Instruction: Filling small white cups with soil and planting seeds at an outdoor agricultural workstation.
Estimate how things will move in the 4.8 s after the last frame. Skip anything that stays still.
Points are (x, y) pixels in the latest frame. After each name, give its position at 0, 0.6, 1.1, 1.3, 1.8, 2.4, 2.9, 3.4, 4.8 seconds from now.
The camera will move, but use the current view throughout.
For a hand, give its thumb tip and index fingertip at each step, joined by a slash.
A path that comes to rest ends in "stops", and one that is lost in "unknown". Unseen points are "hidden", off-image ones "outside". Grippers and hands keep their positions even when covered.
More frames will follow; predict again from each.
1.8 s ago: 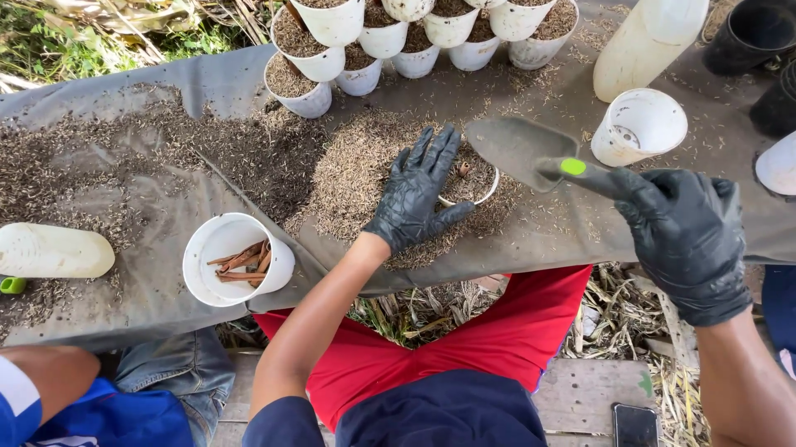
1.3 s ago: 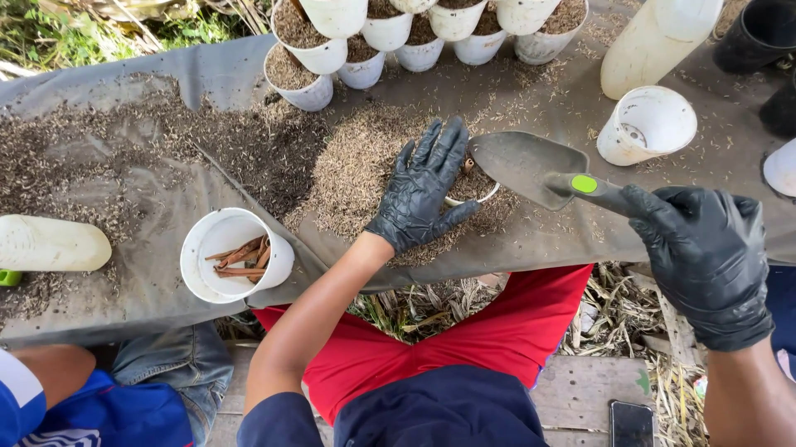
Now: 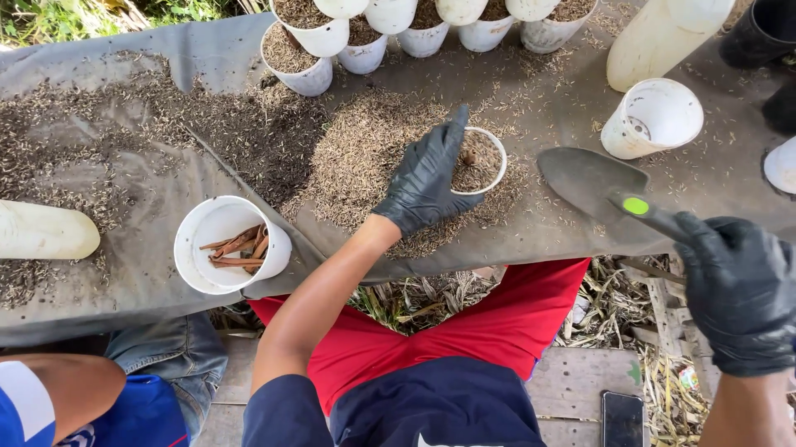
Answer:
gray garden trowel with green dot: (614, 197) (464, 195) (591, 173) (571, 172) (558, 161) (563, 166) (553, 176) (555, 166) (553, 179)
white cup with soil and a cutting: (471, 161) (369, 140) (456, 157) (462, 163) stops
left hand: (487, 196)/(459, 104) (404, 165)/(326, 90) (485, 187)/(431, 101) (489, 194)/(446, 110) (480, 199)/(451, 116) (481, 203)/(463, 126) (471, 195)/(455, 130) (470, 202)/(453, 121) (466, 205)/(456, 136)
right hand: (680, 233)/(678, 209) (525, 218)/(520, 193) (664, 214)/(673, 190) (650, 208)/(655, 180) (638, 189)/(614, 170) (650, 197)/(624, 182) (630, 213)/(623, 192) (628, 215)/(628, 187) (628, 220)/(623, 201)

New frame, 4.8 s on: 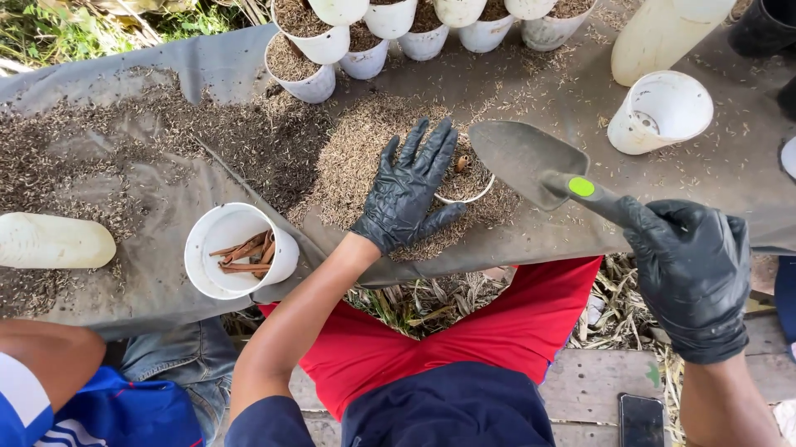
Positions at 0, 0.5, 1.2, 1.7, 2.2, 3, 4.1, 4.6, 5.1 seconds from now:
gray garden trowel with green dot: (556, 176) (535, 166) (552, 176) (556, 171) (552, 176) (554, 179) (557, 191) (565, 194) (559, 184)
left hand: (468, 206)/(456, 136) (469, 208)/(457, 138) (474, 205)/(453, 131) (473, 206)/(457, 138) (473, 206)/(454, 132) (483, 206)/(462, 137) (477, 213)/(459, 151) (511, 239)/(498, 172) (526, 229)/(501, 155)
right hand: (635, 216)/(628, 196) (605, 212)/(604, 185) (602, 235)/(607, 199) (600, 241)/(609, 206) (605, 239)/(608, 206) (631, 233)/(613, 203) (618, 253)/(618, 223) (624, 255)/(628, 226) (621, 242)/(623, 213)

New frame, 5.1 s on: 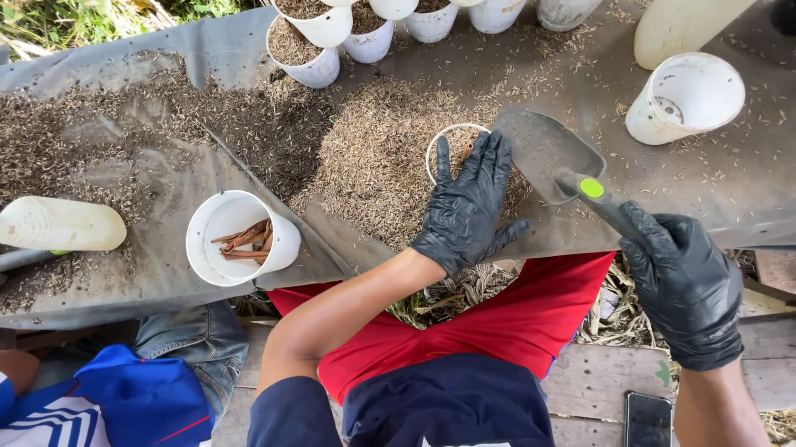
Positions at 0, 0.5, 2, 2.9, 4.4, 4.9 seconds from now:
gray garden trowel with green dot: (568, 175) (579, 169) (545, 173) (617, 221) (566, 166) (574, 159)
left hand: (531, 222)/(507, 144) (500, 229)/(483, 162) (482, 208)/(463, 145) (489, 196)/(455, 109) (487, 191)/(444, 114) (490, 199)/(457, 121)
right hand: (632, 237)/(636, 208) (641, 233)/(649, 203) (634, 214)/(608, 192) (704, 274)/(698, 239) (657, 208)/(648, 184) (661, 207)/(649, 191)

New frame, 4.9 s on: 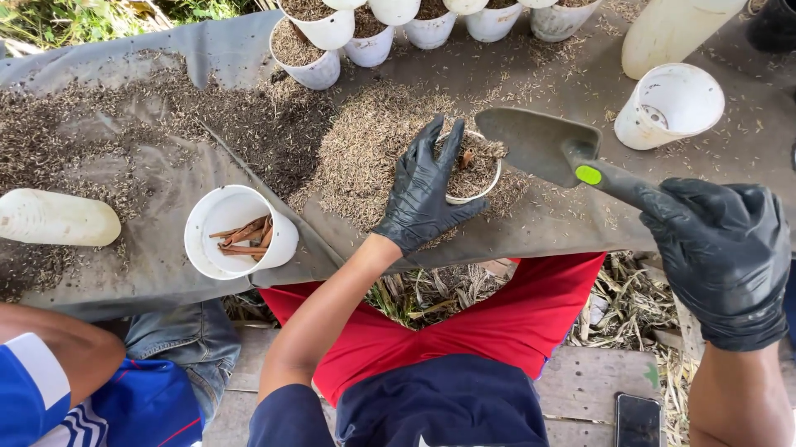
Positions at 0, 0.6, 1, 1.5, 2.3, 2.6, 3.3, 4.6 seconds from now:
gray garden trowel with green dot: (570, 158) (561, 172) (551, 179) (547, 174) (529, 197) (535, 196) (541, 176) (539, 184)
left hand: (488, 197)/(458, 120) (465, 190)/(458, 135) (469, 194)/(457, 131) (470, 194)/(461, 129) (470, 195)/(467, 134) (472, 196)/(468, 135) (476, 197)/(468, 126) (479, 209)/(454, 143)
right hand: (652, 204)/(641, 188) (648, 220)/(641, 199) (634, 225)/(632, 200) (622, 225)/(616, 200) (592, 265)/(573, 232) (603, 258)/(587, 229) (607, 238)/(607, 201) (599, 242)/(592, 216)

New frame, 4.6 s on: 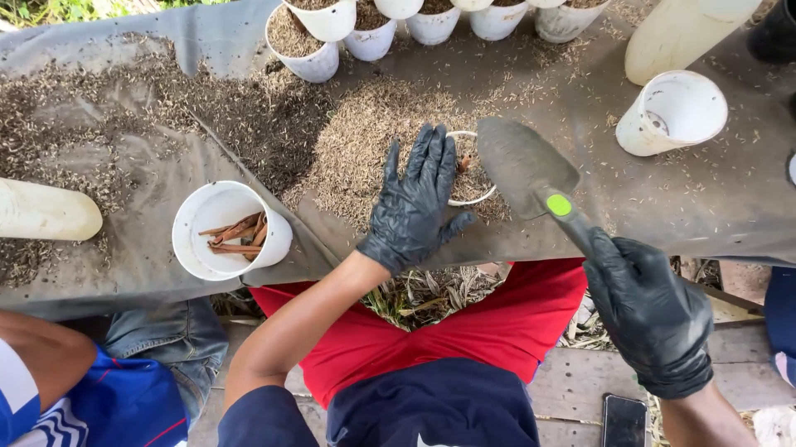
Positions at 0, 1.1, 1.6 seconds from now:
gray garden trowel with green dot: (542, 189) (526, 183) (526, 179)
left hand: (479, 212)/(455, 143) (476, 240)/(464, 178) (472, 215)/(459, 150)
right hand: (601, 250)/(595, 224) (578, 253)/(595, 229) (578, 247)/(594, 227)

